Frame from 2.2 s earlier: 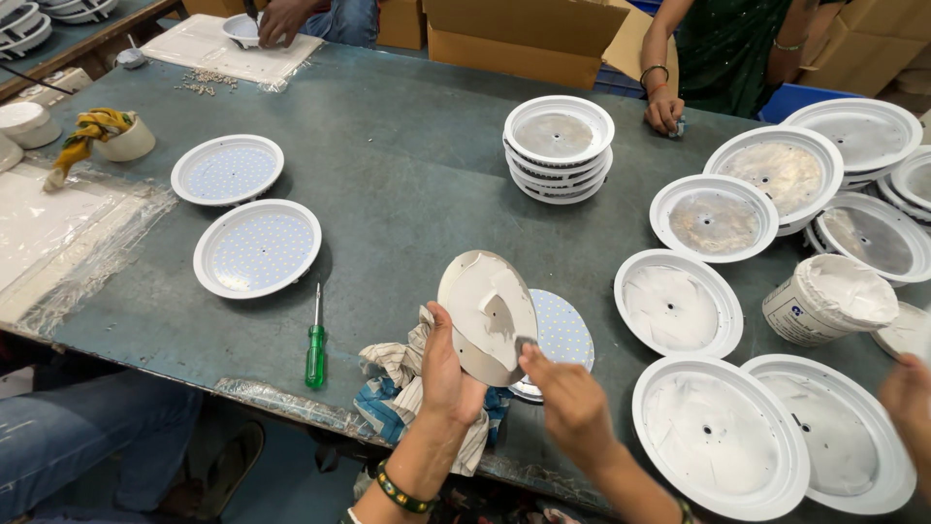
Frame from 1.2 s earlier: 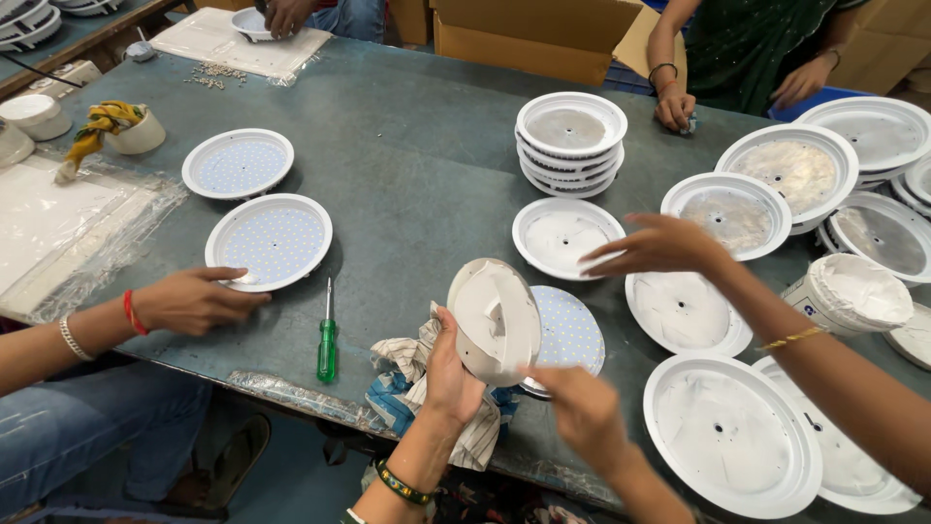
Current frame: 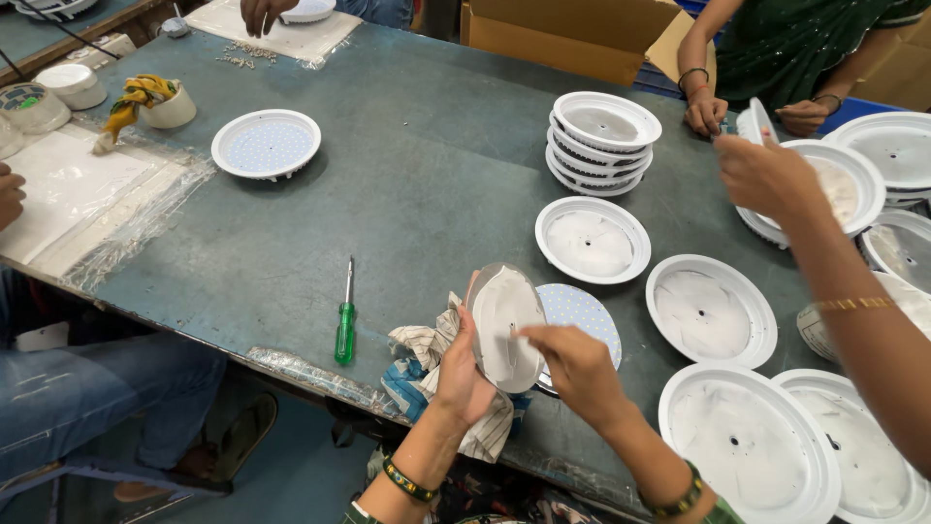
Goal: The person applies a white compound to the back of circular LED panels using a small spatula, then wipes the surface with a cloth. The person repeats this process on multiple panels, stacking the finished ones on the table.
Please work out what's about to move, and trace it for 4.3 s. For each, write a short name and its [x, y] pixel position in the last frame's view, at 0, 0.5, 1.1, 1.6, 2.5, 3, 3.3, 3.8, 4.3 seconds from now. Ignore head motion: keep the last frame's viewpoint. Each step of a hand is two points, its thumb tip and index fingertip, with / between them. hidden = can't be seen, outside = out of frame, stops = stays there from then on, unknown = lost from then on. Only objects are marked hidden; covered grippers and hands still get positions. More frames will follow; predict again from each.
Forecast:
small metal spatula: [514, 338] [511, 365] [669, 353] [715, 382] [689, 360] [841, 437] [843, 404] [855, 363] outside
round LED panel: [506, 326] [501, 318] [544, 264] [590, 251] [315, 205] [319, 212] stops
round LED panel: [577, 323] [577, 323] [577, 323] [577, 323] [577, 323] [577, 323] [577, 338] [599, 337] [604, 339]
white round lamp housing: [592, 240] [592, 240] [592, 240] [596, 244] [317, 202] [318, 210] stops
left hand: [458, 309]/[484, 278] [451, 300]/[488, 275] [509, 227]/[541, 217] [629, 292]/[623, 264] [417, 221]/[401, 188] [665, 349]/[643, 286] [579, 428]/[595, 370] [582, 402]/[600, 385] [567, 346]/[565, 336]
right hand: [541, 344]/[526, 328] [542, 380]/[525, 364] [681, 356]/[674, 340] [731, 384]/[722, 368] [709, 364]/[699, 347] [859, 442]/[853, 422] [864, 416]/[857, 398] [883, 366]/outside outside

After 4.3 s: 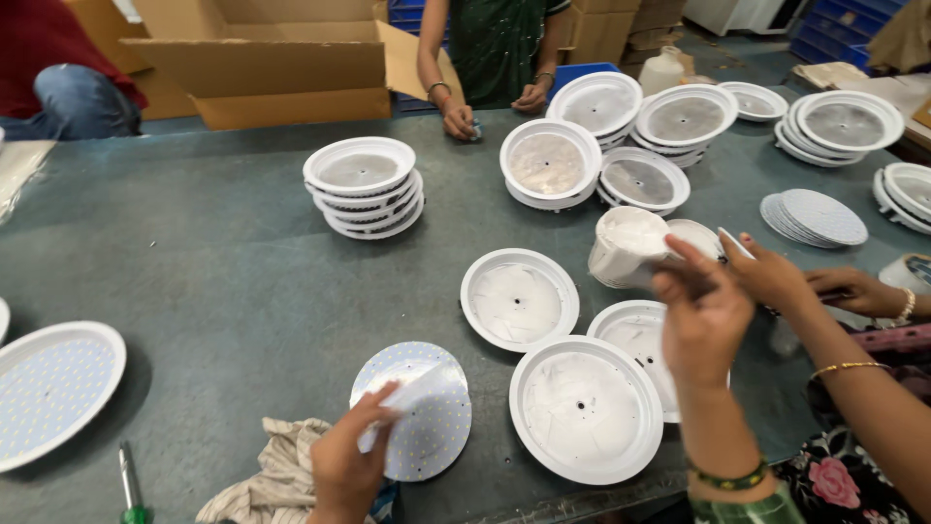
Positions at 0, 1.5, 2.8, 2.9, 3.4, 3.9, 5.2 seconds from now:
small metal spatula: [672, 266] [660, 228] [414, 408] [405, 439] [426, 368] [443, 346] [578, 383]
round LED panel: [410, 399] [421, 412] [429, 395] [410, 393] [428, 421] [429, 418] [411, 401]
left hand: [389, 415]/[382, 406] [373, 412]/[398, 397] [375, 404]/[412, 371] [367, 406]/[403, 372] [396, 419]/[405, 371] [378, 411]/[406, 366] [349, 404]/[382, 359]
right hand: [656, 275]/[679, 238] [661, 230]/[655, 222] [439, 440]/[412, 418] [448, 433]/[421, 415] [446, 383]/[438, 360] [476, 363]/[455, 350] [601, 403]/[677, 367]

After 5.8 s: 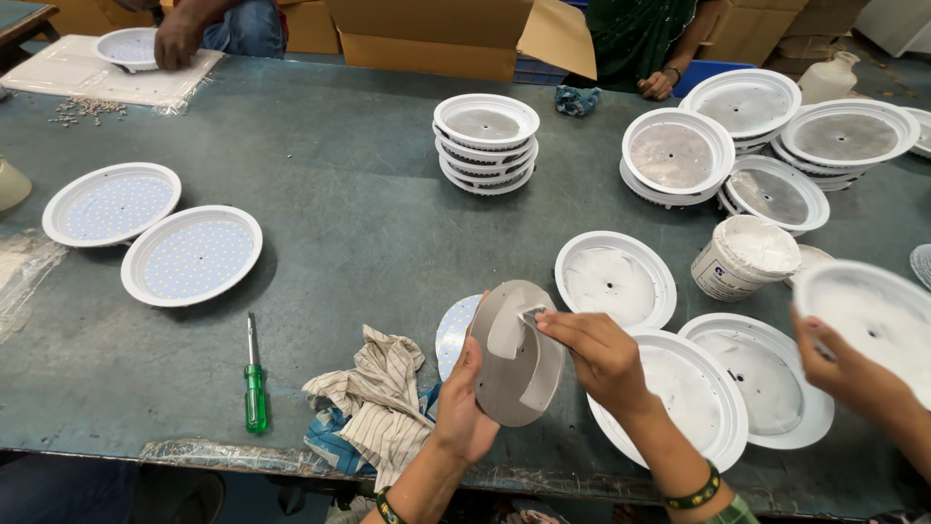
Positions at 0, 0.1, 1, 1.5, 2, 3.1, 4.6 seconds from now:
small metal spatula: [532, 314] [534, 332] [462, 329] [487, 310] [470, 317] [479, 373] [631, 388]
round LED panel: [515, 354] [513, 351] [475, 358] [473, 360] [481, 368] [471, 351] [511, 233]
white round lamp housing: [870, 327] [870, 327] [870, 327] [870, 327] [870, 327] [870, 327] [512, 227]
left hand: [470, 338]/[494, 304] [469, 337]/[488, 300] [438, 343]/[451, 304] [429, 348]/[448, 307] [443, 342]/[462, 306] [421, 335]/[442, 294] [546, 277]/[541, 246]
right hand: [562, 335]/[545, 321] [561, 349]/[544, 336] [487, 346]/[471, 324] [508, 331]/[498, 315] [493, 330]/[484, 315] [508, 383]/[488, 374] [630, 388]/[632, 376]

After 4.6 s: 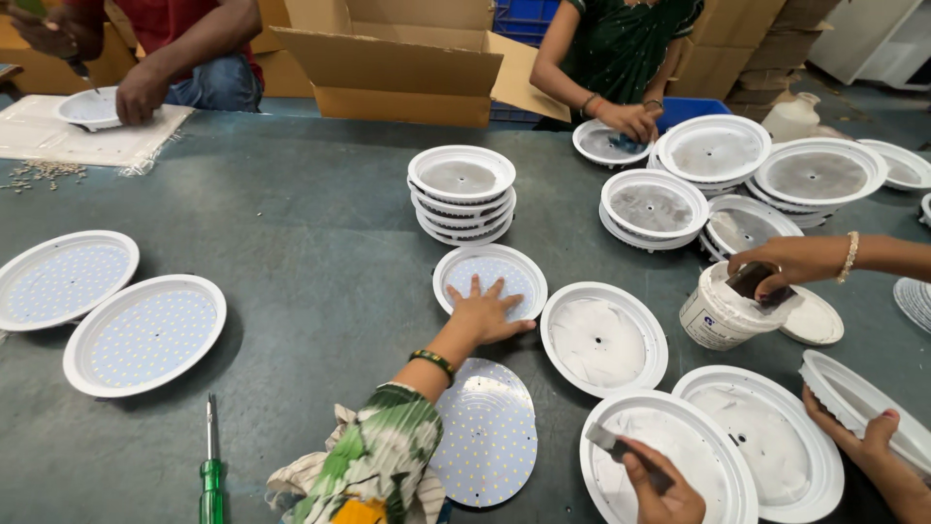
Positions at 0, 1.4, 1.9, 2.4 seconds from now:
small metal spatula: [626, 453] [753, 404] [799, 332] [750, 266]
round LED panel: [490, 288] [318, 320] stops
round LED panel: [482, 429] [438, 357] [475, 409] [457, 428]
white round lamp housing: [490, 285] [317, 317] stops
left hand: [529, 330]/[522, 296] [379, 346]/[399, 338] [403, 398]/[428, 385] [385, 420]/[423, 412]
right hand: [625, 454]/[626, 439] [773, 405]/[763, 386] [801, 338]/[803, 323] [753, 268]/[750, 259]

